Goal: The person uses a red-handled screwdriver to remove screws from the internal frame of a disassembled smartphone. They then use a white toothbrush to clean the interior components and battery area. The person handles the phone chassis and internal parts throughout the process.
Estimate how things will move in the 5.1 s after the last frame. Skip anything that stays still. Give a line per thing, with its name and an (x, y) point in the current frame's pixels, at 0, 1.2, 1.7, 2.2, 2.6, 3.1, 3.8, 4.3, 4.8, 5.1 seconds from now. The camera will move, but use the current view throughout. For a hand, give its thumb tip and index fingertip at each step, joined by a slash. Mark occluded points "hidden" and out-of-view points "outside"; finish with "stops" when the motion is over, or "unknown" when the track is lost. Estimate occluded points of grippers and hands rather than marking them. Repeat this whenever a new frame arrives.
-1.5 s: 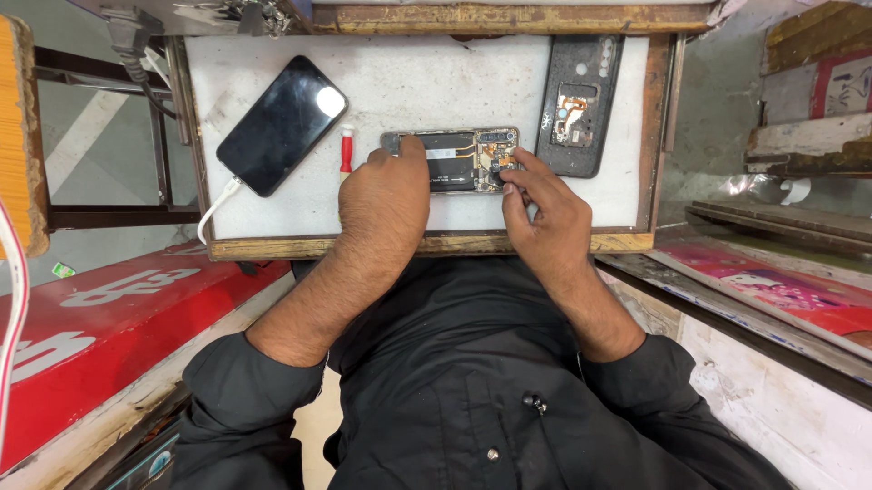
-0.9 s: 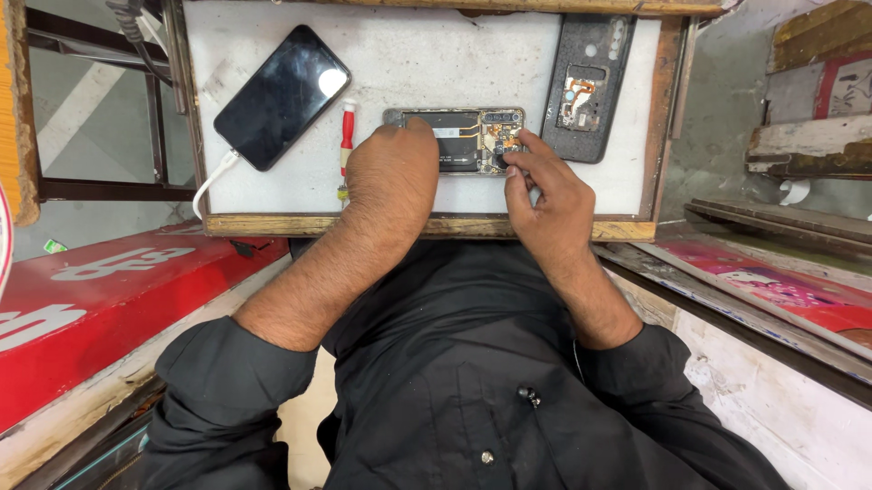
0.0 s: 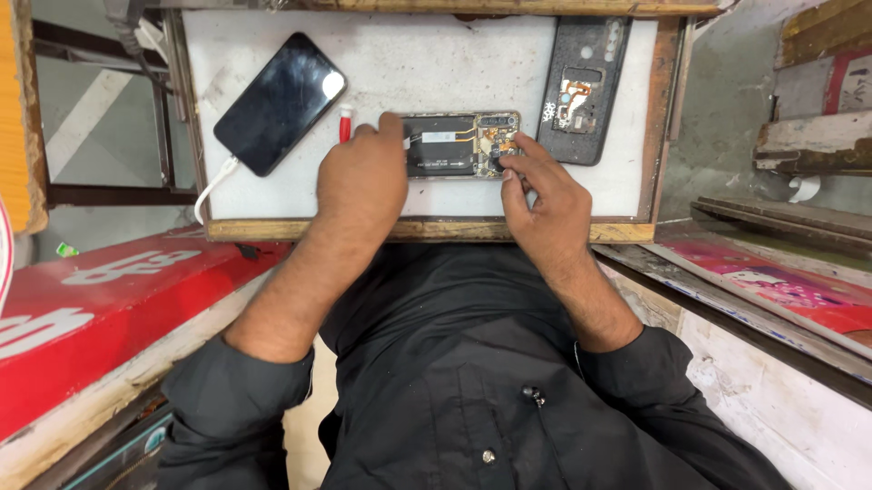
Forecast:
disassembled smartphone: (451, 144) (460, 142) (460, 142) (450, 131) (455, 129) (454, 131) (449, 151) (457, 151) (462, 154) (475, 163)
red-handled screwdriver: (345, 132) (345, 132) (345, 132) (345, 132) (345, 132) (331, 117) (352, 121) (349, 150) stops
left hand: (386, 156)/(384, 136) (497, 66)/(509, 51) (520, 109)/(548, 70) (428, 183)/(422, 106) (453, 184)/(433, 132) (350, 164)/(335, 126) (354, 154)/(352, 126) (435, 136)/(434, 114) (441, 133)/(439, 120) (447, 132)/(445, 125)
right hand: (511, 173)/(507, 160) (501, 183)/(496, 173) (503, 186)/(502, 182) (488, 180)/(486, 170) (475, 184)/(481, 147) (431, 212)/(445, 153) (482, 216)/(470, 144) (478, 207)/(477, 153) (477, 205)/(472, 148) (475, 208)/(464, 137)

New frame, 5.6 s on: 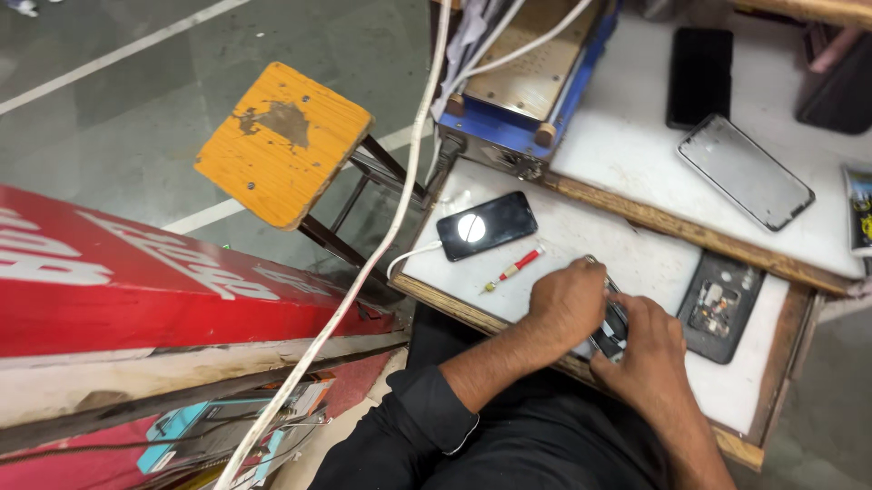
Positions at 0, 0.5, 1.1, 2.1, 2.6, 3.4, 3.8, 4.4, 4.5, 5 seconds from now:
disassembled smartphone: (610, 316) (592, 299) (594, 365) (586, 379) (605, 327) (613, 322) (613, 355) (608, 337) (612, 322) (600, 338)
white toothbrush: hidden hidden hidden hidden hidden hidden hidden hidden outside (506, 294)
left hand: (605, 293)/(598, 282) (582, 306)/(582, 274) (575, 368)/(587, 328) (566, 379)/(579, 339) (602, 318)/(605, 286) unknown
right hand: (598, 353)/(617, 293) (578, 340)/(642, 314) (620, 373)/(646, 360) (619, 392)/(657, 371) (620, 312)/(611, 280) (647, 286)/(606, 266) (649, 289)/(611, 265) (651, 283)/(612, 254) (650, 292)/(620, 249) (638, 316)/(624, 272)

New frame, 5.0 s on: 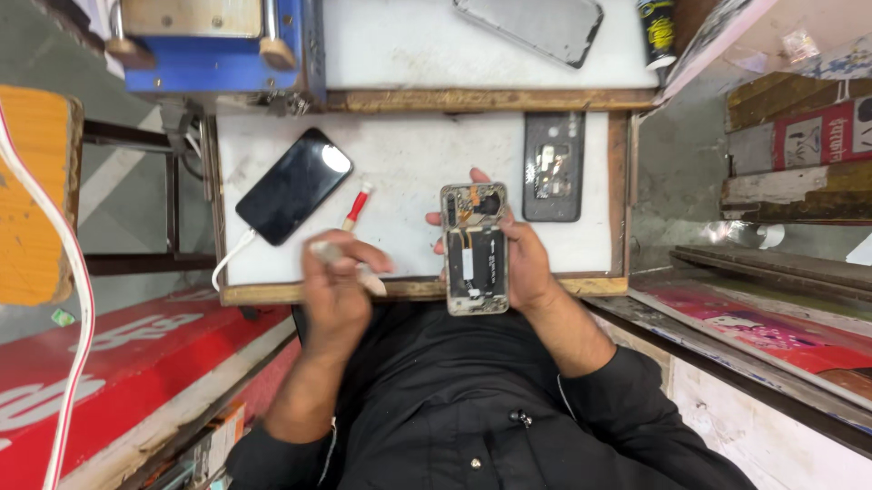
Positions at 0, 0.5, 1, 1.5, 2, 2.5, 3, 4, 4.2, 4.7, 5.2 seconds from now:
disassembled smartphone: (476, 249) (461, 263) (461, 273) (460, 268) (455, 266) (452, 263) (454, 267) stops
white toothbrush: (349, 267) (415, 246) (410, 221) (408, 232) (384, 212) (384, 208) (387, 199) (388, 228) (375, 222) (384, 247) (399, 247)
left hand: (347, 253)/(353, 236) (395, 263)/(437, 235) (399, 221)/(422, 210) (400, 236)/(377, 227) (378, 217)/(353, 212) (385, 216)/(358, 209) (392, 205)/(360, 202) (383, 234)/(353, 234) (374, 229)/(345, 227) (379, 251)/(358, 249) (389, 251)/(369, 247)
right hand: (499, 215)/(471, 169) (479, 230)/(445, 180) (468, 229)/(428, 191) (465, 229)/(424, 184) (463, 230)/(422, 183) (460, 227)/(421, 184) (459, 222)/(417, 182) (467, 223)/(432, 178) (467, 223)/(434, 174) (476, 226)/(435, 175) (475, 230)/(434, 177)

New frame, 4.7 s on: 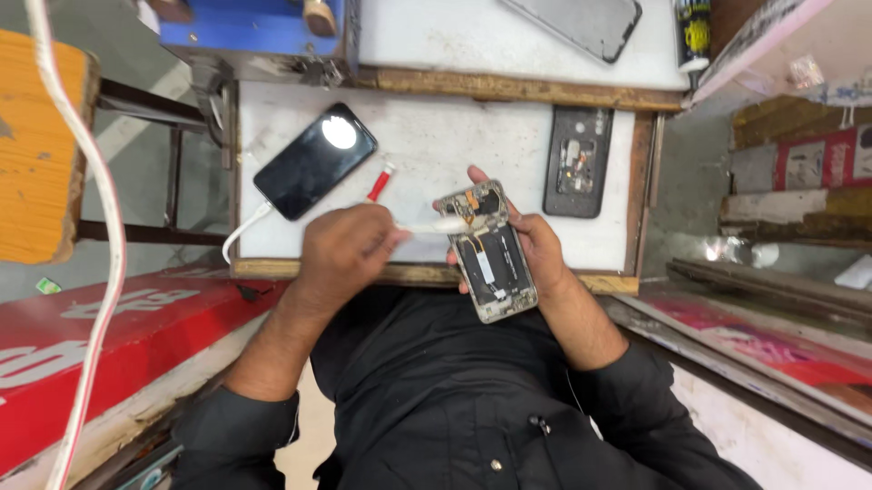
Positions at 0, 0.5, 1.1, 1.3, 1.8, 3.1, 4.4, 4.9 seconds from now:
disassembled smartphone: (486, 252) (483, 252) (482, 251) (484, 251) (481, 254) (492, 248) (492, 231) (490, 231)
white toothbrush: (406, 229) (422, 229) (418, 196) (413, 189) (421, 196) (427, 63) (413, 152) (413, 152)
left hand: (406, 230)/(384, 226) (415, 231)/(396, 225) (425, 205)/(402, 204) (425, 198)/(402, 195) (423, 196)/(402, 192) (436, 112)/(438, 83) (481, 225)/(476, 205) (480, 222)/(471, 210)
right hand: (506, 210)/(465, 158) (504, 215)/(464, 161) (497, 212)/(458, 163) (497, 213)/(456, 166) (498, 215)/(458, 168) (526, 207)/(485, 160) (529, 194)/(498, 154) (525, 195)/(498, 155)

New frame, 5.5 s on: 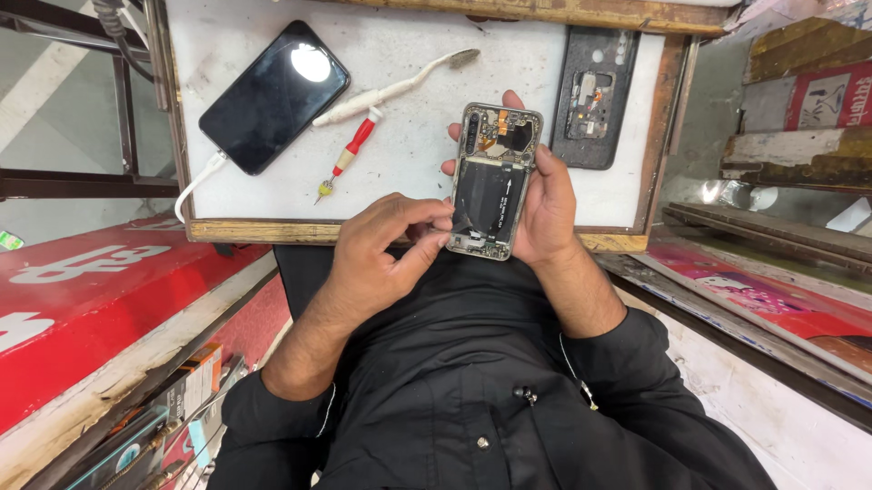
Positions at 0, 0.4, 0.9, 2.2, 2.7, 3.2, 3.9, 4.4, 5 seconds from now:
disassembled smartphone: (492, 181) (495, 182) (496, 184) (485, 196) (482, 196) (469, 197) stops
left hand: (446, 236)/(447, 205) (447, 241)/(454, 218) (461, 260)/(465, 247) (475, 181)/(472, 143) (470, 177)/(466, 148) (458, 178)/(454, 138) stops
right hand: (539, 142)/(505, 93) (545, 145)/(509, 94) (547, 149)/(510, 97) (531, 158)/(489, 112) (530, 173)/(493, 107) (486, 179)/(484, 123) (484, 178)/(482, 129) (480, 179)/(480, 131) (485, 177)/(481, 137)

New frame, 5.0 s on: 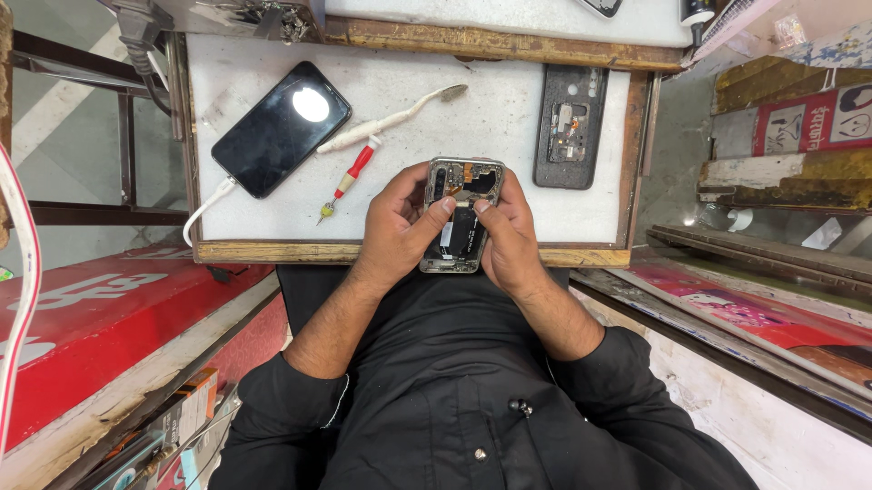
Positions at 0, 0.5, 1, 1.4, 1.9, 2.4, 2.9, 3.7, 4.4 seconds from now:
disassembled smartphone: (461, 215) (462, 198) (473, 194) (494, 197) (492, 210) (515, 185) (528, 170) (528, 195) (542, 185)
white charging cable: hidden hidden hidden hidden hidden (146, 107) (193, 222) (188, 184) (217, 278)
left hand: (452, 202)/(448, 167) (443, 227)/(436, 188) (446, 225)/(444, 199) (426, 209)/(411, 172) unknown
right hand: (478, 198)/(473, 163) (496, 180)/(487, 160) (489, 180)/(492, 140) (496, 199)/(486, 178) (485, 223)/(487, 212) (523, 189)/(518, 168) (551, 170)/(545, 143) (537, 204)/(537, 170) (580, 174)/(554, 155)

